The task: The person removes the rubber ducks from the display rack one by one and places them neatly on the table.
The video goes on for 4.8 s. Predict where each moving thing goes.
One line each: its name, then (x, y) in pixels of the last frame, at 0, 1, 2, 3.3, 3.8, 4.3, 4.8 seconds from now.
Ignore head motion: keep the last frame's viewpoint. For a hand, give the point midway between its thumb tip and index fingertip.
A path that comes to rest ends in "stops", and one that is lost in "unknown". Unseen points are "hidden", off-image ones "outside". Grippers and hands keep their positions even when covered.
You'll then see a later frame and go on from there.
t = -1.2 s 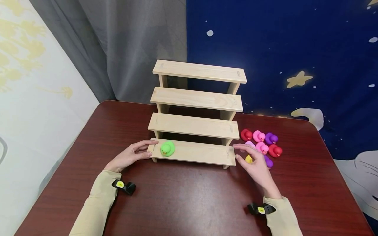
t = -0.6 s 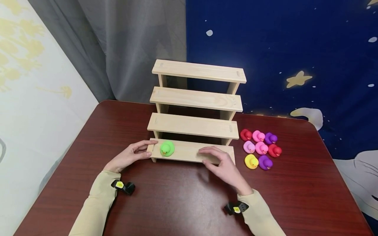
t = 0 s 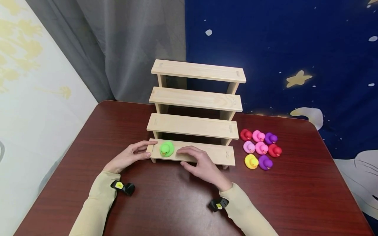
green rubber duck: (167, 149) (168, 153) (180, 155) (217, 156) (231, 156) (245, 156) (259, 157)
right hand: (175, 158) (160, 153) (173, 155) (212, 155) (228, 154) (242, 156) (257, 155)

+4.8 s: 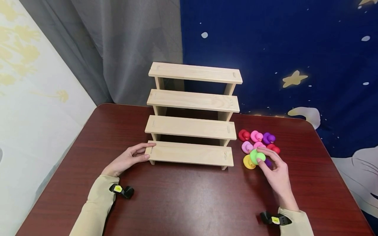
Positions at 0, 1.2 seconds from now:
green rubber duck: (257, 157) (280, 162)
right hand: (255, 155) (278, 160)

